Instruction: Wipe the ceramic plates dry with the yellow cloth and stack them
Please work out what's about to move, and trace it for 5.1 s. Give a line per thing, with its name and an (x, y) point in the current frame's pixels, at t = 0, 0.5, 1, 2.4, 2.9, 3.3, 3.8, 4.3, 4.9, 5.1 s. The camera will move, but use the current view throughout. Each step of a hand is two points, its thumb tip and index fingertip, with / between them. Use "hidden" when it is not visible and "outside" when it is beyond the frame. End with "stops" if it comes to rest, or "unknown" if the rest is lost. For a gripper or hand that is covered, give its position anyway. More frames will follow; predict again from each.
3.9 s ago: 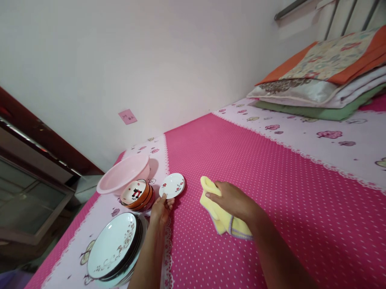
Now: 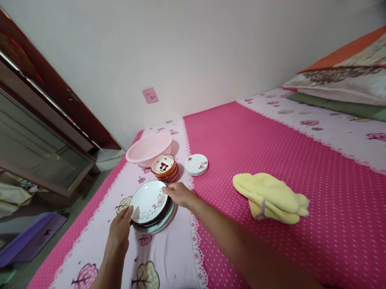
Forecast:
yellow cloth: (271, 197) (271, 197) (271, 197) (271, 197) (271, 197) (271, 197) (269, 197) (250, 197) (239, 199) (239, 200)
dark-rimmed white floral plate: (148, 201) (149, 201) (152, 201) (204, 192) (208, 190) stops
stack of dark-rimmed plates: (151, 210) (152, 210) (155, 209) (212, 196) (217, 195) stops
right hand: (160, 188)/(163, 195) (161, 194)/(161, 193) (166, 196)/(164, 189) (219, 189)/(216, 182) (223, 182)/(219, 174) unknown

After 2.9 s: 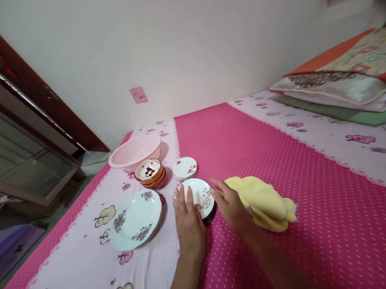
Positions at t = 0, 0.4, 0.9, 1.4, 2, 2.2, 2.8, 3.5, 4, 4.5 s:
yellow cloth: (262, 202) (262, 202) (258, 202) (238, 203) (227, 206) (228, 206) (224, 205) (229, 198) (244, 187) (249, 189)
dark-rimmed white floral plate: (195, 198) (195, 198) (195, 198) (194, 200) (190, 199) (191, 200) (178, 194) (174, 193) (185, 198) (189, 200)
left hand: (194, 206)/(190, 187) (218, 219)/(225, 212) (179, 202)/(171, 205) (180, 203)/(174, 216) (178, 204)/(176, 215) (180, 202)/(177, 212) (167, 202)/(164, 193) (172, 206)/(166, 190) (175, 203)/(174, 191) (177, 203)/(177, 192)

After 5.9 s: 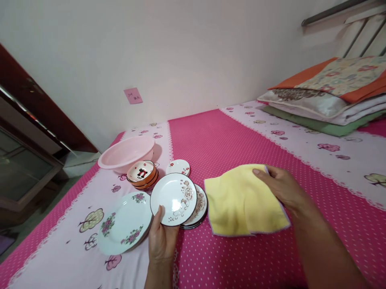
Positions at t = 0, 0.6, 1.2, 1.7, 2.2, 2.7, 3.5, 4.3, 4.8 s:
yellow cloth: hidden (229, 208) (205, 192) (203, 193) (201, 195) (204, 208) (195, 193) (187, 204) (231, 178)
dark-rimmed white floral plate: (173, 199) (175, 200) (190, 205) (192, 209) (190, 209) (179, 204) (190, 210) (189, 207) (197, 212)
left hand: (163, 207)/(160, 193) (163, 206)/(163, 194) (176, 207)/(182, 194) (165, 209)/(182, 198) (167, 209)/(178, 195) (154, 210)/(165, 194) (170, 209)/(182, 196) (168, 208)/(182, 196) (183, 208)/(183, 201)

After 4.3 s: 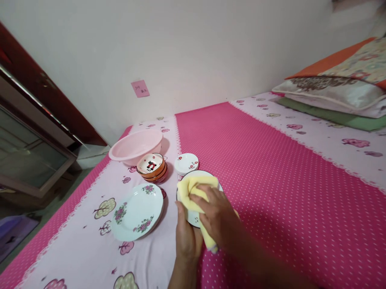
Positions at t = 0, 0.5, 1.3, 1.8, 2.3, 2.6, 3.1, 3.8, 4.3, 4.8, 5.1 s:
yellow cloth: (198, 197) (246, 172) (241, 224) (244, 222) (220, 212) (226, 210) (235, 215) (210, 213) (239, 204) (221, 204) (214, 203)
dark-rimmed white floral plate: (200, 200) (207, 205) (226, 237) (218, 224) (197, 206) (203, 205) (212, 218) (190, 203) (215, 206) (198, 195) (198, 188)
left hand: (179, 200)/(192, 189) (194, 201)/(192, 194) (214, 211)/(214, 204) (203, 204)/(204, 198) (182, 199)/(185, 192) (186, 201)/(184, 196) (195, 201)/(197, 197) (170, 201)/(173, 197) (196, 198)/(198, 209) (183, 198)/(188, 202) (189, 199)/(191, 202)
right hand: (206, 210)/(190, 197) (252, 165)/(248, 166) (218, 215)/(210, 185) (222, 203)/(213, 188) (214, 195)/(204, 183) (219, 195)/(210, 184) (223, 200)/(212, 192) (206, 200)/(199, 190) (231, 192)/(220, 185) (216, 189)/(207, 181) (212, 188)/(207, 186)

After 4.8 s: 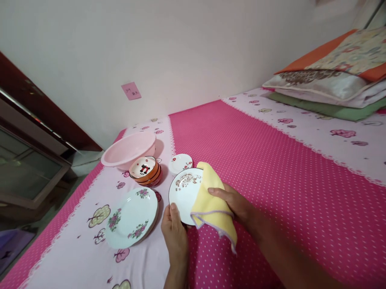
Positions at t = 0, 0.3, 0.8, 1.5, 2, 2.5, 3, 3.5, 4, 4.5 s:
yellow cloth: (213, 205) (207, 204) (221, 199) (202, 205) (206, 211) (232, 180) (271, 159) (273, 159) (266, 160) (264, 160)
dark-rimmed white floral plate: (191, 197) (191, 189) (200, 193) (188, 190) (178, 187) (184, 189) (212, 167) (213, 156) (210, 157) (208, 157)
left hand: (175, 201)/(181, 204) (182, 201)/(184, 204) (186, 201)/(184, 203) (179, 203)/(176, 204) (167, 201)/(163, 204) (173, 200)/(166, 202) (204, 176)/(204, 180) (210, 155)/(208, 157) unknown
right hand: (207, 190)/(199, 182) (204, 189)/(200, 187) (215, 187)/(207, 182) (200, 192)/(197, 188) (205, 204)/(197, 198) (233, 177)/(233, 173) (275, 156)/(265, 151) (278, 154)/(271, 149) (272, 153)/(266, 150) (270, 154)/(262, 151)

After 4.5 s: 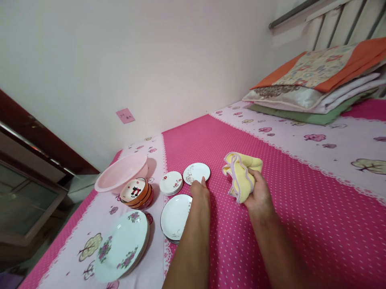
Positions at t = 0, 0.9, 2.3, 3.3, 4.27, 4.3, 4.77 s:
yellow cloth: (241, 174) hidden (232, 208) (233, 202) (218, 191) (215, 191) (185, 211)
dark-rimmed white floral plate: (177, 217) (177, 217) (174, 219) (163, 214) (172, 219) stops
left hand: (192, 170)/(192, 170) (148, 220)/(151, 219) (166, 218)/(161, 226) (158, 215)/(157, 206) (162, 212)/(168, 205) (163, 212)/(168, 205) (165, 210)/(178, 203)

